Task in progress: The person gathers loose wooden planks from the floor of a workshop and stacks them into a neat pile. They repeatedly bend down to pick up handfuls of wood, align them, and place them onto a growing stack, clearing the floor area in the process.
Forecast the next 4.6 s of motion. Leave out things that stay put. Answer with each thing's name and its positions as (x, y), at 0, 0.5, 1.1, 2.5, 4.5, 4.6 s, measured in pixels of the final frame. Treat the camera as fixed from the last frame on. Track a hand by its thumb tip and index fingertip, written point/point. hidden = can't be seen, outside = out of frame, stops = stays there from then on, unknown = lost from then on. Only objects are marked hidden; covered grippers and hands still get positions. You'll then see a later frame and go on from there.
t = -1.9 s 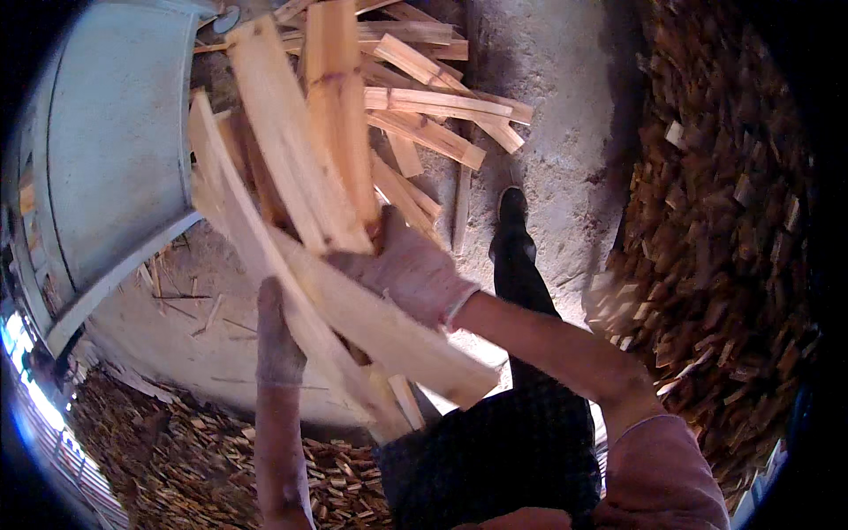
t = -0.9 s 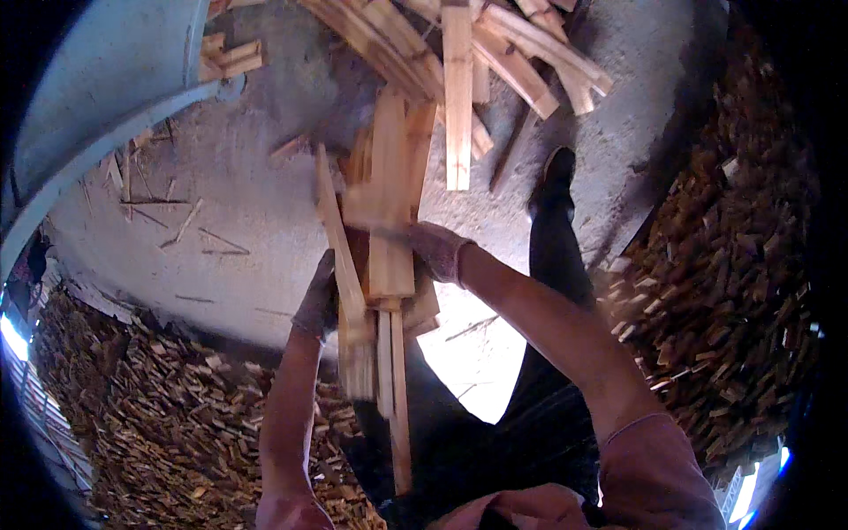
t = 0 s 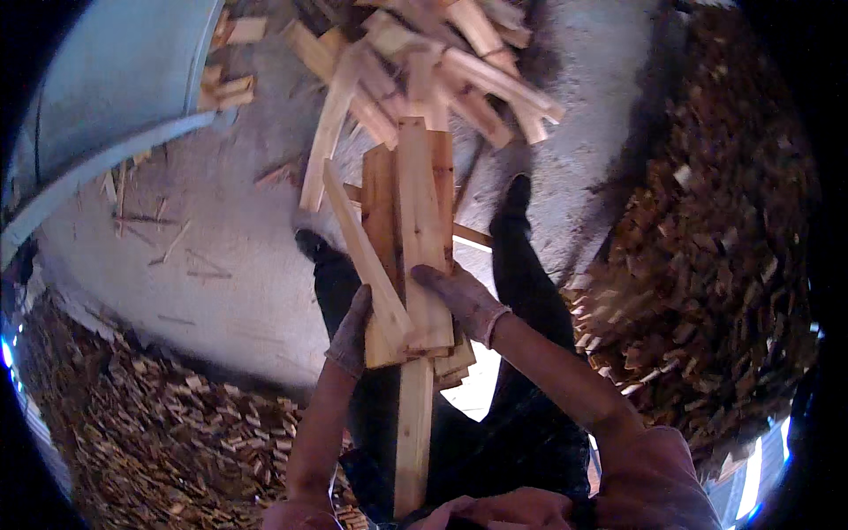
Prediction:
bundle of wooden planks: (408, 258) (723, 192) hidden (748, 453) hidden hidden
left hand: (358, 290)/(385, 288) (632, 270)/(560, 164) unknown
right hand: (416, 270)/(416, 265) (720, 362)/(661, 253) unknown

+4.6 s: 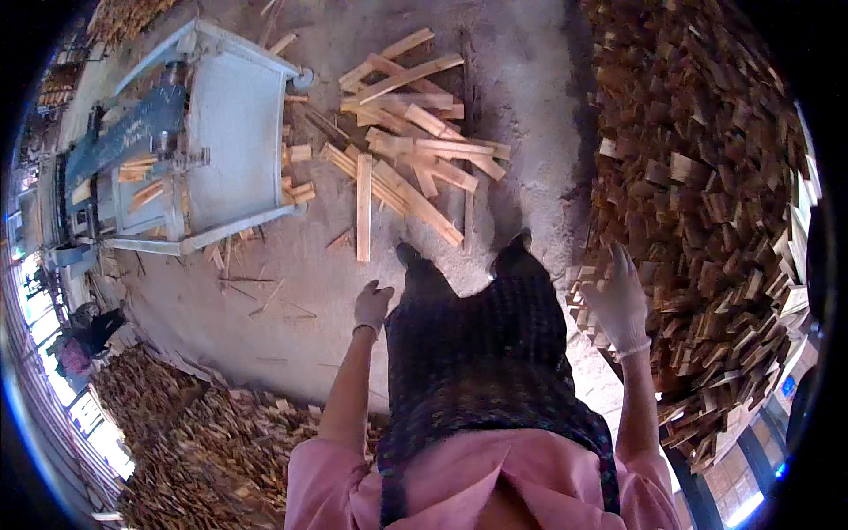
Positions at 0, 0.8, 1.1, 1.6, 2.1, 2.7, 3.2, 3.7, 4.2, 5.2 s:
bundle of wooden planks: (413, 164) (413, 164) (412, 166) (407, 176) (405, 196) (409, 193) (410, 197) (419, 205) (425, 221) (423, 222)
pale wooden plank: (364, 207) (364, 207) (354, 193) (371, 194) (380, 194) (393, 187) (393, 188) hidden hidden hidden
reddish wooden plank: (408, 101) (408, 101) (408, 101) (408, 101) (408, 101) (408, 101) (408, 101) (408, 101) (408, 101) (419, 156)
left hand: (391, 292)/(377, 287) (402, 268)/(381, 267) (371, 235)/(344, 228) (380, 198)/(368, 205) (378, 198)/(375, 201) (398, 196)/(386, 203) (394, 197)/(393, 199) (421, 216)/(415, 215) (449, 234)/(444, 239) (422, 157)/(422, 165)
right hand: (594, 283)/(622, 238) (479, 168)/(474, 145) (451, 161)/(452, 140) (441, 178)/(451, 164) (423, 180)/(426, 170) (415, 180)/(415, 181) (423, 187)/(416, 182) (424, 190)/(426, 191) (451, 206)/(452, 194) (424, 160)/(428, 155)

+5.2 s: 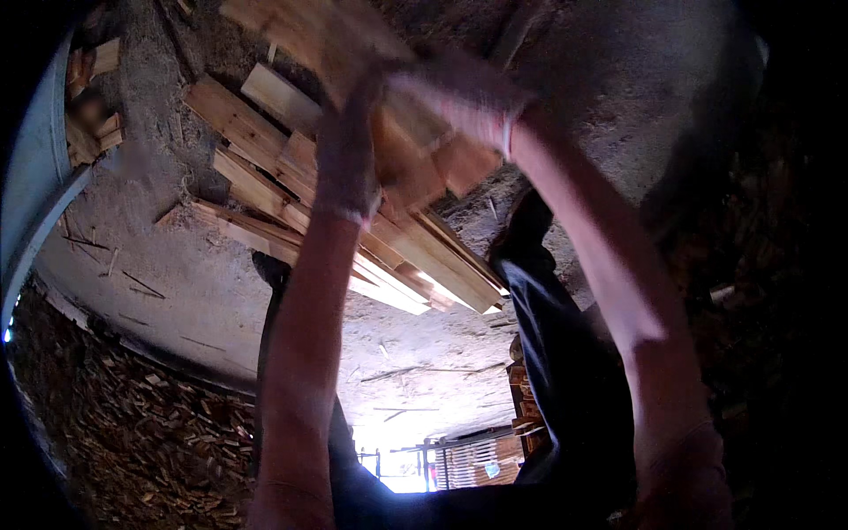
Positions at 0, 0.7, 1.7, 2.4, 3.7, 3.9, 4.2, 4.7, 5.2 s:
bundle of wooden planks: (347, 225) (347, 225) (347, 225) (347, 225) (349, 219) (349, 224) (357, 210) (350, 211) (345, 216)
reddish wooden plank: (364, 93) (356, 161) hidden hidden hidden hidden hidden hidden hidden
curved wooden plank: hidden outside outside (230, 158) hidden hidden hidden hidden hidden
knotty wooden plank: hidden outside outside (293, 128) hidden hidden hidden hidden hidden
light wooden plank: hidden outside outside outside (385, 112) (385, 119) (390, 102) hidden hidden
left hand: (377, 81)/(372, 85) (429, 333)/(404, 312) outside (380, 249)/(393, 260) (299, 247)/(310, 230) (296, 259)/(312, 238) (348, 257)/(341, 242) (327, 272)/(335, 247) (339, 289)/(336, 261)
right hand: (382, 92)/(399, 69) (426, 334)/(449, 285) outside outside (401, 128)/(398, 145) (403, 133)/(400, 147) (423, 156)/(423, 162) (413, 151)/(408, 163) (422, 168)/(413, 176)

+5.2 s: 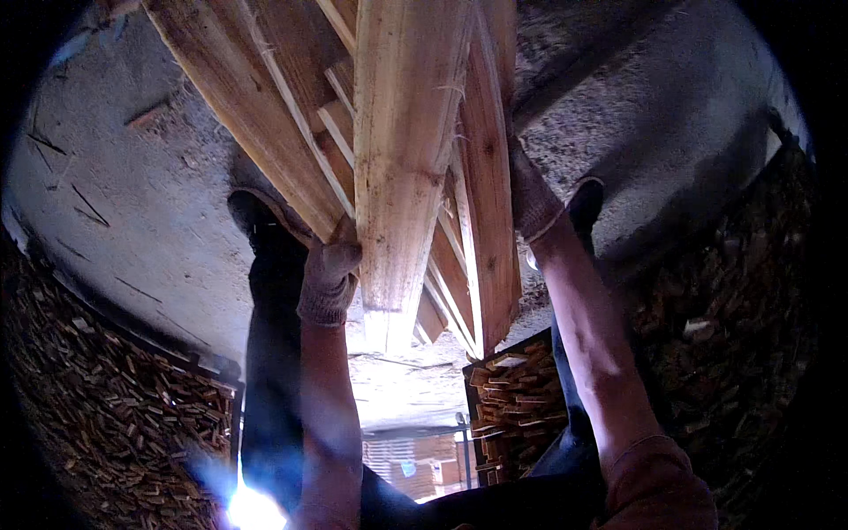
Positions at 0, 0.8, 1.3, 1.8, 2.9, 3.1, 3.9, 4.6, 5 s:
bundle of wooden planks: (391, 159) hidden hidden hidden outside outside outside outside outside

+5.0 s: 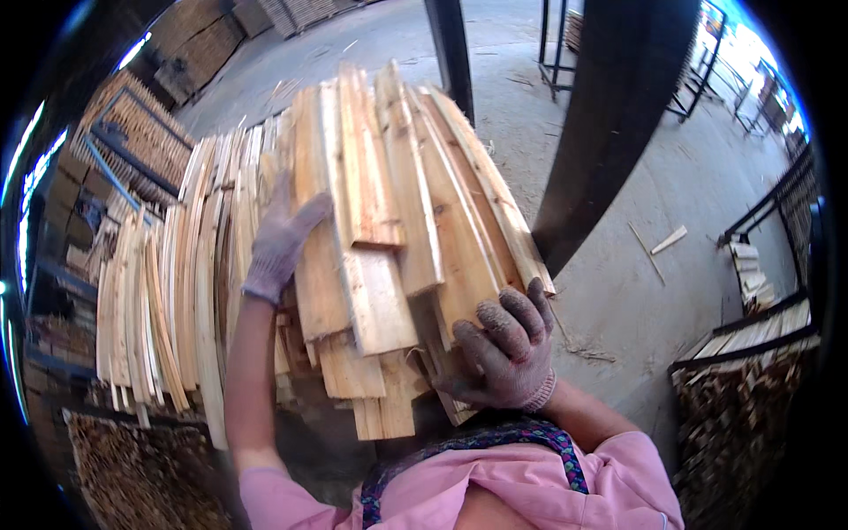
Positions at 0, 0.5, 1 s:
bundle of wooden planks: (398, 219) (373, 242) (379, 224)
left hand: (325, 192)/(295, 169) (324, 233)/(302, 171) (310, 279)/(283, 227)
right hand: (447, 380)/(464, 328) (446, 426)/(439, 402) (428, 388)/(421, 364)

